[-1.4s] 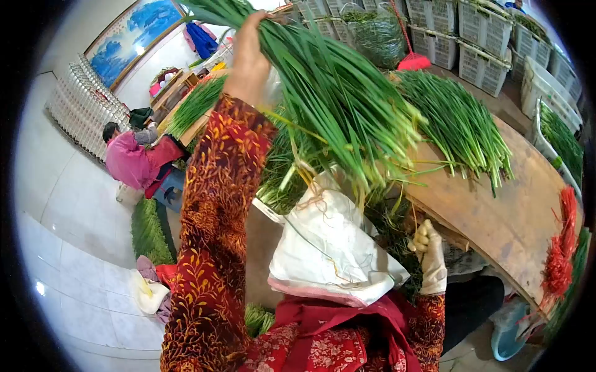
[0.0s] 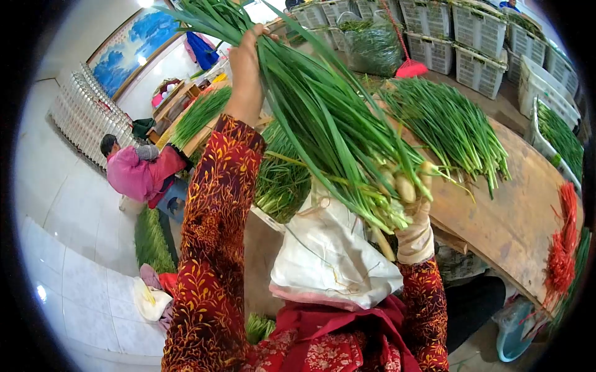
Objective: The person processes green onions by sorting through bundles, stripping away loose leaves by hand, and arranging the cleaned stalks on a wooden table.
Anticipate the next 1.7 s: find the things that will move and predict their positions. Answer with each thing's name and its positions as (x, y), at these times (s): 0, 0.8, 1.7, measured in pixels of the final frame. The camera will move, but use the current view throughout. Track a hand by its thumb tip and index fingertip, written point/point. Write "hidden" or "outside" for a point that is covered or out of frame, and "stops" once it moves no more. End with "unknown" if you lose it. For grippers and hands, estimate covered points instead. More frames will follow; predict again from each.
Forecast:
bunch of long green onions: (321, 112) (310, 88) (321, 88)
left hand: (258, 27)/(270, 34) (250, 24)/(255, 27) (264, 29)/(263, 31)
right hand: (423, 166)/(398, 177) (357, 165)/(336, 160) (383, 165)/(370, 161)

